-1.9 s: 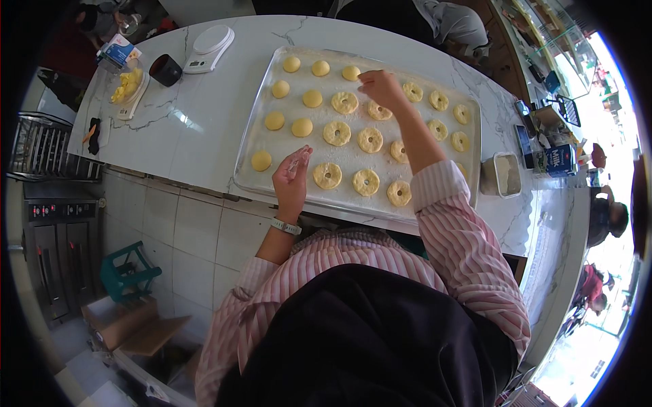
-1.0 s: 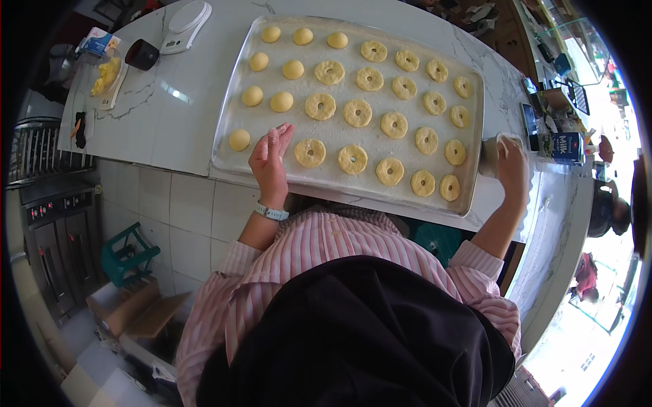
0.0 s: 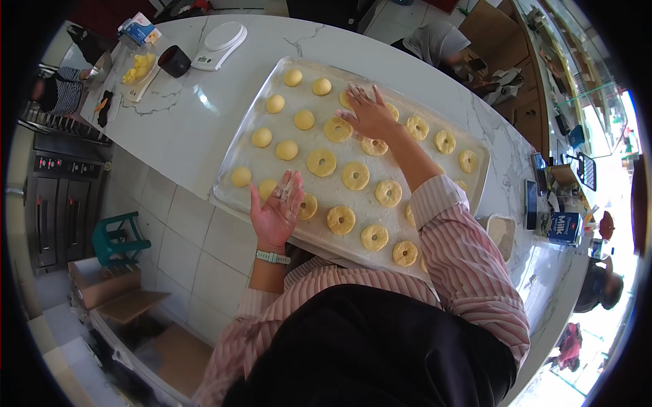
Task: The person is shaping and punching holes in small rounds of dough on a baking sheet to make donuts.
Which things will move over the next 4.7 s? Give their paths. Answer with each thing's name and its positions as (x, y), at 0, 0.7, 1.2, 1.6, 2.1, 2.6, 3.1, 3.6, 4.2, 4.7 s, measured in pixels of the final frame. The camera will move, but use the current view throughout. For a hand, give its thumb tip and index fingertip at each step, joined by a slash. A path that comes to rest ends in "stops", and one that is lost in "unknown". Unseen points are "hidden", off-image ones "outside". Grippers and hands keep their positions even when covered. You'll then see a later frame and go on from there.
round of yellow donut dough: (347, 98) (351, 99) (349, 100) (348, 98) (331, 178) (321, 174) (286, 176) (284, 198) (293, 205) (341, 198)
right hand: (339, 116)/(348, 91) (370, 99)/(359, 97) (362, 101)/(355, 100) (352, 108)/(354, 98) (328, 189)/(330, 172) (331, 176)/(334, 152) (294, 178)/(292, 161) (283, 196)/(284, 179) (293, 202)/(294, 185) (352, 194)/(352, 180)

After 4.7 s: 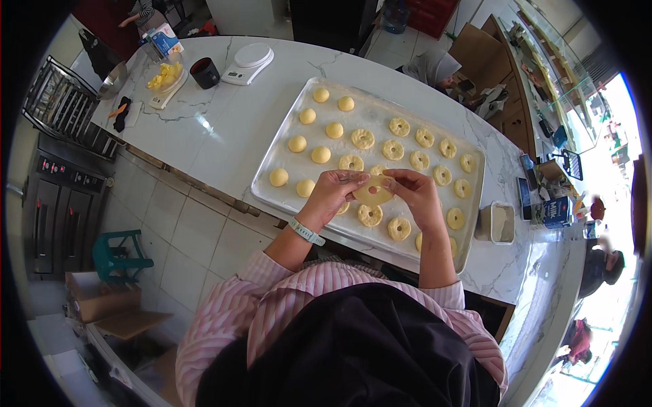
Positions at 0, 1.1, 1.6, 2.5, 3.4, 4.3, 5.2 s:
round of yellow donut dough: (373, 191) (388, 193) (383, 187) (373, 169) (372, 115) stops
left hand: (367, 181)/(370, 178) (385, 182)/(385, 180) (376, 171)/(377, 171) (369, 155)/(370, 156) (314, 159)/(314, 156) (308, 178)/(307, 172) (237, 159)/(273, 153)
right hand: (385, 184)/(382, 174) (403, 189)/(396, 179) (391, 177)/(386, 166) (384, 160)/(383, 144) (401, 110)/(402, 101) (490, 228)/(489, 225) (320, 214)/(315, 183)

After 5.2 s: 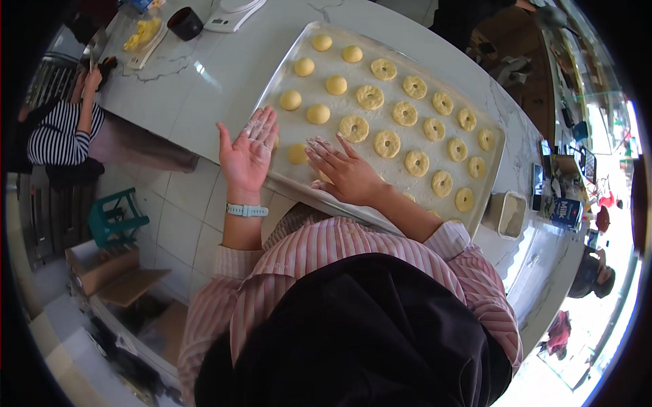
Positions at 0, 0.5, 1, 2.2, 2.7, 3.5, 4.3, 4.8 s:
round of yellow donut dough: (297, 154) (299, 153) (299, 154) (295, 146) (307, 124) (302, 126) (317, 140) (320, 138)
left hand: (217, 123)/(262, 111) (202, 161)/(230, 141) (206, 165)/(229, 148) (286, 150)/(294, 149) (299, 128)/(307, 123) (293, 126)/(291, 110) (305, 126)/(308, 120) (308, 128)/(312, 123)
right hand: (315, 184)/(310, 148) (298, 193)/(289, 158) (319, 155)/(306, 149) (302, 160)/(302, 142) (315, 136)/(313, 120) (320, 127)/(311, 110) (320, 137)/(312, 124) (327, 129)/(322, 116)

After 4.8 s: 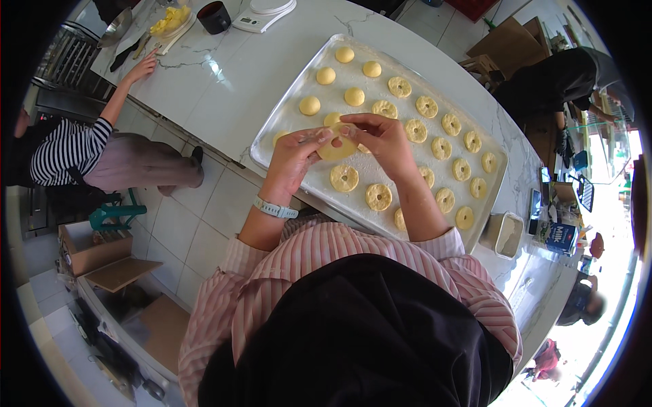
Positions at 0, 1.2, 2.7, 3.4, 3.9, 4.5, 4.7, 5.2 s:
round of yellow donut dough: (336, 143) (341, 146) (340, 148) (307, 162) (311, 158) (295, 151) (322, 167) (322, 167)
left hand: (327, 133)/(330, 129) (331, 133)/(336, 135) (331, 135)/(336, 135) (268, 133)/(271, 132) (310, 172)/(306, 160) (313, 174)/(309, 163) (328, 152)/(327, 144) (326, 109)/(365, 142)
right hand: (344, 135)/(340, 124) (347, 135)/(343, 123) (348, 141)/(341, 125) (310, 162)/(306, 150) (526, 188)/(529, 184) (499, 227)/(498, 228) (506, 232)/(508, 229) (342, 161)/(361, 139)

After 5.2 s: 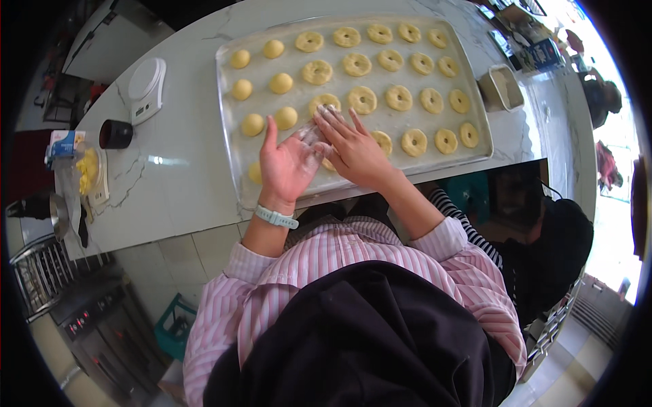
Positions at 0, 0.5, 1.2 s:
left hand: (266, 118)/(324, 114) (183, 179)/(206, 157) (190, 178)/(201, 158)
right hand: (320, 147)/(318, 114) (282, 146)/(279, 112) (309, 118)/(297, 115)

